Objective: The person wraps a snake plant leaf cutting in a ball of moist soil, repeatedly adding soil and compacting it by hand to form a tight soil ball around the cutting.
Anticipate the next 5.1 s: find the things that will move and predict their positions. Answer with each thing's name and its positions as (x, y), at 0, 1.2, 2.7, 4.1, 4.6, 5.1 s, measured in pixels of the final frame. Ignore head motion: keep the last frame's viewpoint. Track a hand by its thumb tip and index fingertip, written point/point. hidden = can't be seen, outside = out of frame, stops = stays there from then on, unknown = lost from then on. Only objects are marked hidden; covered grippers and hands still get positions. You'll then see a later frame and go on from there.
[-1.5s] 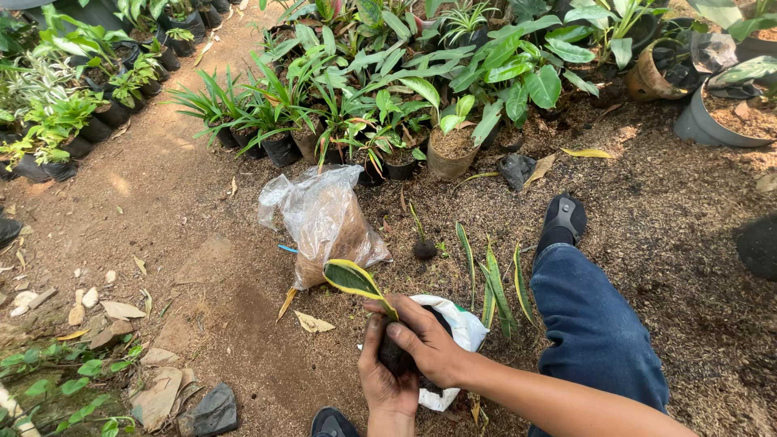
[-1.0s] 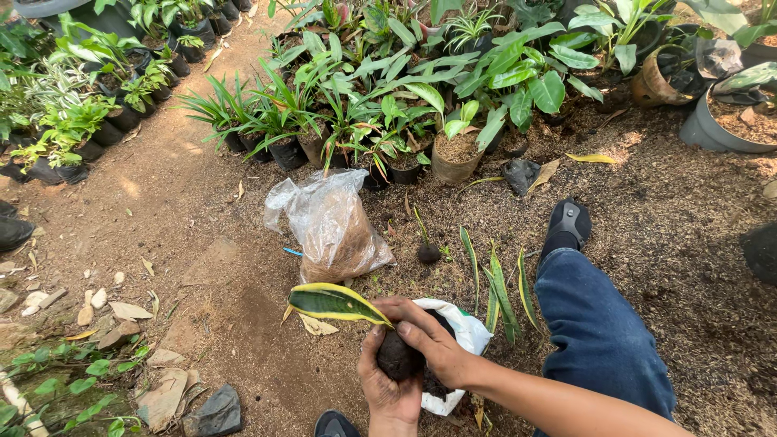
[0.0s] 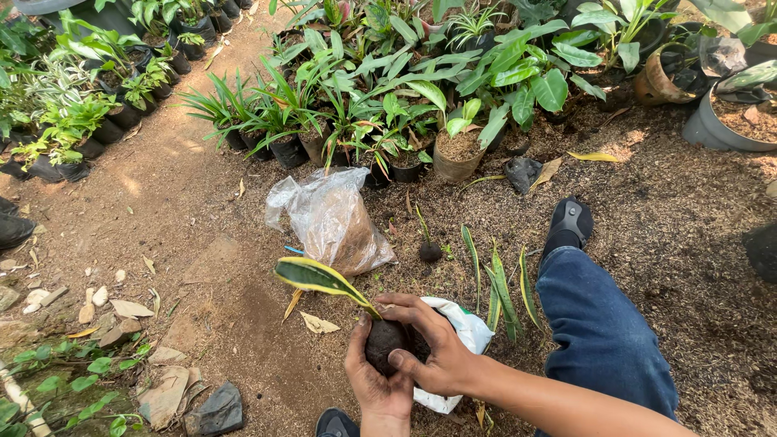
snake plant leaf cutting with soil ball: (385, 344) (396, 352) (394, 347) (414, 347) (410, 363) (415, 340)
left hand: (361, 322)/(372, 312) (372, 326)/(394, 314) (369, 326)/(378, 317) (398, 324)/(371, 291) (343, 341)/(346, 305) (348, 345)/(352, 307)
right hand: (392, 356)/(383, 314) (409, 373)/(397, 324) (396, 350)/(405, 323) (409, 314)/(387, 294) (396, 330)/(400, 333) (408, 303)/(409, 317)

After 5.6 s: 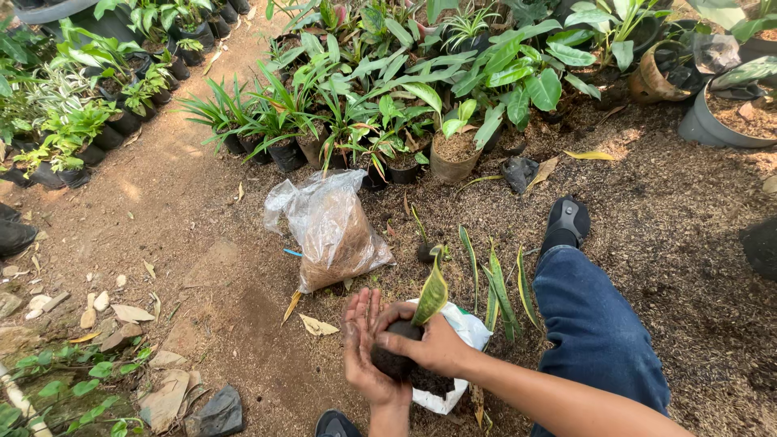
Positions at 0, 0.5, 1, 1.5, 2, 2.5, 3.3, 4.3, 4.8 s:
snake plant leaf cutting with soil ball: (398, 347) (402, 346) (403, 346) (403, 346) (403, 346) (407, 347) (406, 347) (412, 332) (408, 353)
left hand: (350, 326)/(353, 292) (355, 327)/(363, 295) (359, 326)/(366, 297) (354, 327)/(366, 297) (354, 330)/(365, 298) (358, 324)/(372, 297) (349, 328)/(392, 296) (352, 335)/(384, 308) (357, 328)/(386, 296)
right hand: (383, 345)/(385, 336) (381, 348)/(388, 339) (384, 345)/(388, 338) (385, 347)/(390, 338) (385, 346)/(391, 337) (388, 336)/(397, 333) (382, 346)/(388, 345) (393, 327)/(395, 322) (396, 381)/(376, 347)

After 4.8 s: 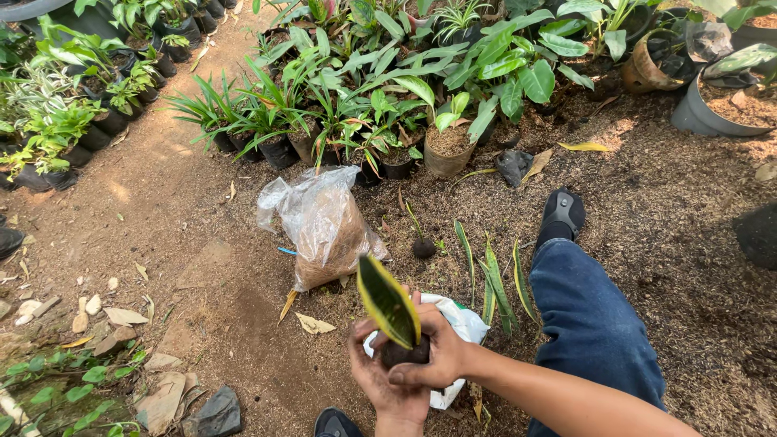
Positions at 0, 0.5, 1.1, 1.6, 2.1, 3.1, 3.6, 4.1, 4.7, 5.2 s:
snake plant leaf cutting with soil ball: (406, 352) (407, 354) (410, 335) (418, 327) (416, 326) (411, 337) (408, 341) (402, 343) (396, 345) (392, 340)
left hand: (354, 328)/(383, 295) (360, 330)/(400, 309) (367, 332)/(382, 293) (388, 332)/(372, 293) (387, 331)/(372, 295) (348, 331)/(378, 306) (384, 327)/(392, 317) (378, 330)/(387, 318) (373, 325)/(379, 316) (367, 326)/(379, 311)
right hand: (393, 381)/(374, 347) (383, 371)/(392, 364) (401, 330)/(386, 310) (417, 308)/(400, 297) (415, 310)/(401, 300) (403, 325)/(387, 306) (384, 332)/(404, 267) (382, 341)/(399, 280) (389, 337)/(394, 275) (383, 352)/(384, 288)

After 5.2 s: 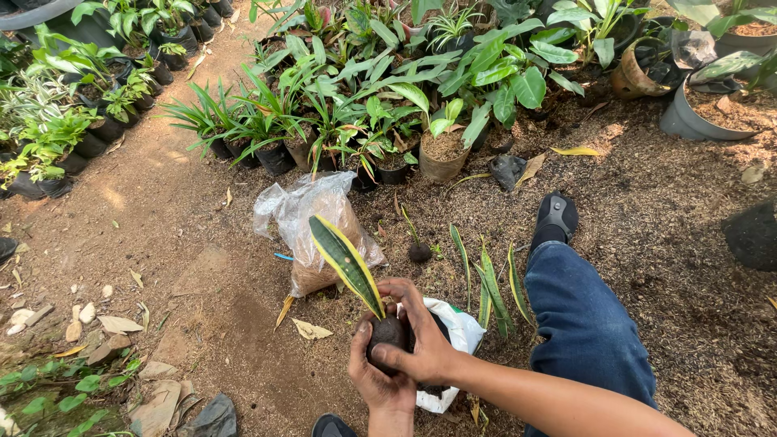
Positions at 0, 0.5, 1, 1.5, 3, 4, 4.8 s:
snake plant leaf cutting with soil ball: (387, 342) (395, 341) (405, 333) (397, 336) (409, 304) (366, 340) (341, 334)
left hand: (363, 328)/(374, 313) (376, 328)/(376, 318) (377, 343)/(366, 294) (371, 327)/(379, 299) (365, 324)/(358, 284) (351, 324)/(362, 305) (307, 323)/(337, 303)
right hand: (379, 354)/(379, 290) (385, 328)/(385, 282) (393, 307)/(385, 285) (376, 334)/(381, 270) (398, 298)/(394, 263) (428, 372)/(417, 336) (406, 315)/(393, 310)

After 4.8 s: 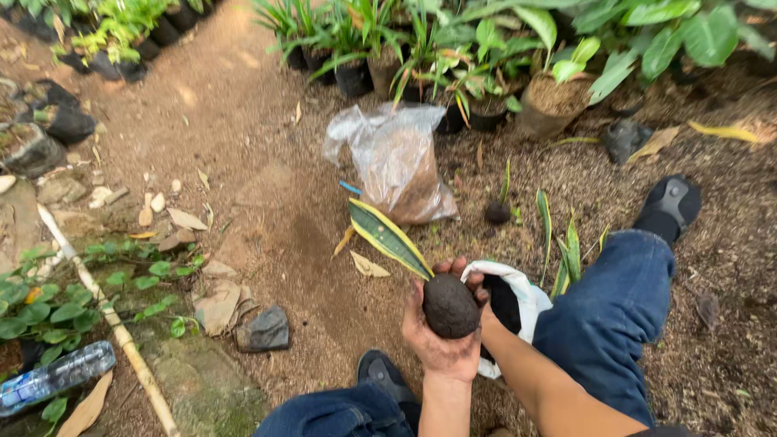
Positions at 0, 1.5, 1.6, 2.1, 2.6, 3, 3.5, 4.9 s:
snake plant leaf cutting with soil ball: (448, 305) (443, 275) (448, 274) (460, 303) (476, 335) (497, 353) (494, 348) (480, 342)
left hand: (411, 286)/(445, 268) (427, 252)/(438, 255) (433, 250)/(443, 254) (455, 279)/(460, 279) (480, 322)/(475, 300) (499, 340)/(491, 319) (494, 332)/(487, 315) (481, 324)/(472, 306)
right hand: (483, 282)/(471, 275) (483, 258)/(481, 259) (487, 245)/(486, 253) (516, 258)/(514, 280) (533, 319)/(521, 305) (527, 328)/(521, 305) (519, 328)/(519, 317) (495, 323)/(493, 310)

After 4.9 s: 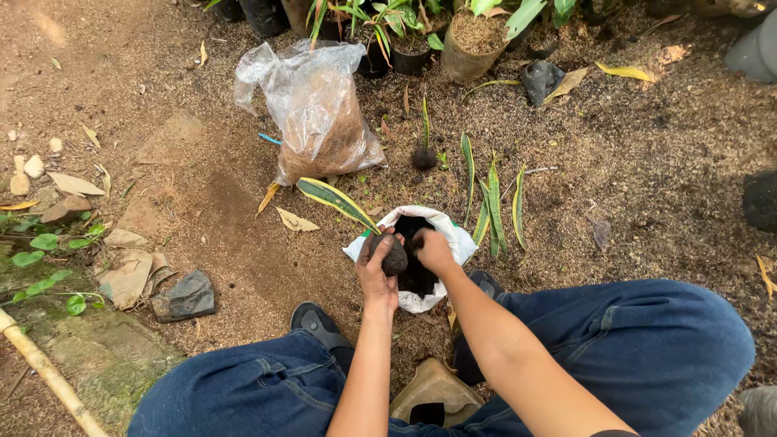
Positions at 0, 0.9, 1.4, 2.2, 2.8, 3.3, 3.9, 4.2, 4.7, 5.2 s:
right hand: (412, 246)/(411, 236) (419, 278)/(406, 232) (414, 252)/(414, 237) (411, 247)/(408, 241) (422, 272)/(413, 246) (422, 250)/(408, 238) (418, 251)/(407, 239) (404, 279)/(406, 228) (415, 252)/(412, 240) (399, 280)/(401, 233)

